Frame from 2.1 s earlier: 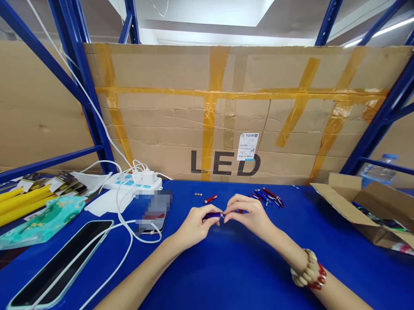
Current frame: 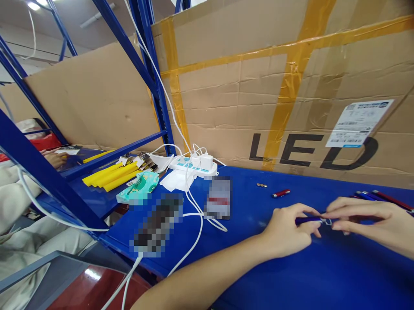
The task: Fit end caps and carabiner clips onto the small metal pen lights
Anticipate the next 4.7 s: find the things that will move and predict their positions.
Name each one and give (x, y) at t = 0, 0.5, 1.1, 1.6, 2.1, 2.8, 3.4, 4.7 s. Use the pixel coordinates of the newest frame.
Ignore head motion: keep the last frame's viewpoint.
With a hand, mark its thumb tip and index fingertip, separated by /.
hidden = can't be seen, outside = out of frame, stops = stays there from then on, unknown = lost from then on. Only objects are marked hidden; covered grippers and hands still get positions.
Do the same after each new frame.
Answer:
blue metal pen light: (308, 220) (313, 226) (317, 231) (317, 229) (313, 219) (300, 213) (300, 215) (310, 218)
silver end cap with ring: (325, 220) (332, 228) (336, 232) (333, 230) (328, 218) (328, 216) (327, 214) (324, 217)
left hand: (319, 225)/(328, 217) (328, 230)/(333, 230) (325, 232)/(327, 246) (321, 231)/(326, 240) (316, 221)/(323, 222) (311, 213)/(313, 215) (308, 216)/(315, 217) (310, 220)/(318, 221)
right hand: (330, 225)/(322, 222) (334, 227)/(338, 234) (333, 229)/(335, 232) (330, 230)/(337, 236) (331, 218)/(330, 225) (335, 210)/(329, 210) (331, 215)/(326, 220) (326, 216)/(324, 227)

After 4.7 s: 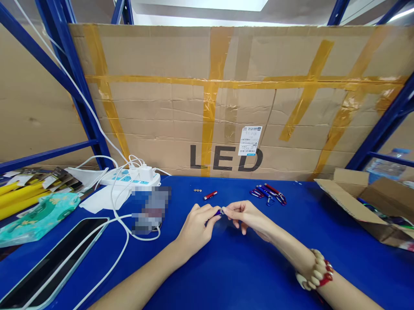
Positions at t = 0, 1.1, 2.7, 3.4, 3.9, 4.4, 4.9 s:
blue metal pen light: (216, 214) (241, 231) (214, 211) (217, 215) stops
silver end cap with ring: (222, 211) (250, 232) (219, 209) (221, 215) (225, 214) (226, 215) (222, 218)
left hand: (217, 215)/(223, 214) (243, 230)/(246, 239) (216, 213)/(220, 211) (219, 218)/(222, 216) (218, 217)/(221, 215) (219, 218)/(221, 215) (220, 221)/(222, 218)
right hand: (220, 210)/(224, 219) (254, 242)/(249, 231) (220, 211)/(221, 211) (222, 218)/(227, 220) (226, 217)/(230, 216) (227, 220)/(228, 221) (223, 221)/(227, 225)

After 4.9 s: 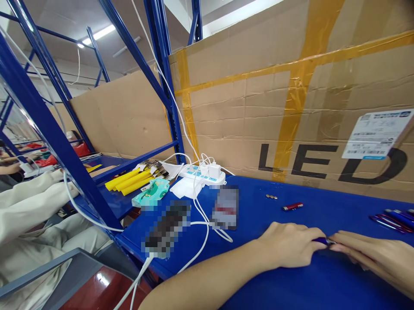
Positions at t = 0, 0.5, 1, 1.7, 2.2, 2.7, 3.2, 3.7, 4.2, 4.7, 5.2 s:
blue metal pen light: (321, 240) (322, 241) (324, 240) (329, 241) (315, 229) (324, 242) (322, 236) (321, 241) (323, 239) (319, 235) (328, 245)
silver end cap with ring: (329, 242) (332, 242) (334, 242) (337, 241) (331, 232) (339, 247) (330, 237) (335, 245) (329, 240) (333, 237) (332, 247)
left hand: (327, 246)/(324, 241) (325, 246)/(324, 242) (328, 244)/(329, 241) (322, 239)/(328, 249) (322, 231)/(335, 233) (328, 245)/(335, 253) (323, 238)/(334, 243) (329, 247)/(331, 252) (322, 242)/(331, 250) (329, 238)/(333, 240) (324, 246)/(326, 257)

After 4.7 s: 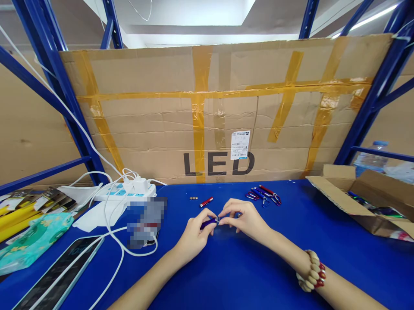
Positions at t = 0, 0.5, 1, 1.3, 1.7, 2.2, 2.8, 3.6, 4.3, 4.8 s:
blue metal pen light: (208, 223) (213, 228) (213, 221) (210, 217) (210, 217) (204, 213) (261, 233) (255, 233) (257, 239) (257, 233)
silver end cap with ring: (217, 220) (217, 228) (218, 219) (239, 215) (236, 219) (232, 223) stops
silver end cap with ring: hidden hidden hidden hidden hidden (242, 220) (256, 216) (262, 225) (264, 237) (265, 231)
left hand: (214, 222)/(217, 223) (212, 230)/(212, 238) (213, 222)/(218, 221) (212, 217)/(216, 219) (213, 217)/(216, 220) (209, 212)/(211, 215) (271, 230)/(271, 236) (258, 233)/(263, 241) (259, 240)/(262, 245) (260, 233)/(262, 237)
right hand: (216, 222)/(218, 220) (212, 226)/(218, 232) (215, 213)/(219, 224) (240, 210)/(242, 214) (235, 217)/(236, 219) (243, 221)/(242, 220) (253, 214)/(255, 218) (264, 227)/(260, 226) (264, 239)/(267, 239) (266, 231)/(270, 240)

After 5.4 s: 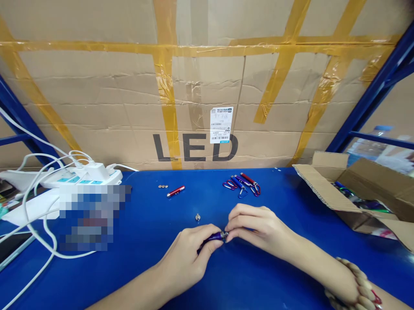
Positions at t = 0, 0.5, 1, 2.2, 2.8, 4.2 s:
blue metal pen light: (212, 239) (221, 247) (212, 230) (216, 247) (213, 237) (216, 240)
silver end cap with ring: (224, 235) (227, 247) (221, 228) (223, 244) (219, 236) (221, 235)
left hand: (219, 237)/(225, 245) (216, 242)/(223, 248) (212, 231)/(222, 227) (215, 246)/(214, 257) (214, 238)/(222, 241) (216, 241)/(221, 253)
right hand: (228, 234)/(224, 236) (221, 256)/(229, 253) (218, 235)/(224, 227) (228, 241)/(231, 255) (216, 234)/(225, 256) (216, 237)/(229, 257)

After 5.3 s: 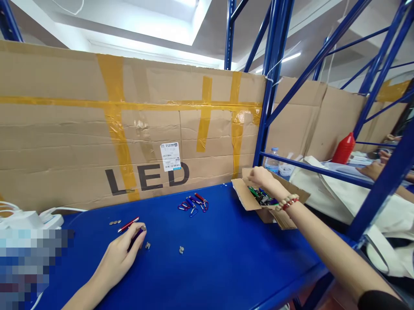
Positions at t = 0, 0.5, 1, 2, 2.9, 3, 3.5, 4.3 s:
blue metal pen light: (136, 235) (135, 236) (143, 244) (136, 261) (137, 267) (137, 264) (138, 266) (138, 271)
silver end cap with ring: hidden hidden (202, 177) (141, 258) (139, 265) (140, 261) (141, 263) (142, 267)
left hand: (145, 232)/(146, 233) (141, 232)/(145, 235) (147, 243)/(153, 242) (140, 261)/(148, 265) (138, 267)/(150, 265) (139, 264)/(151, 263) (142, 264)/(150, 269) (139, 272)/(141, 283)

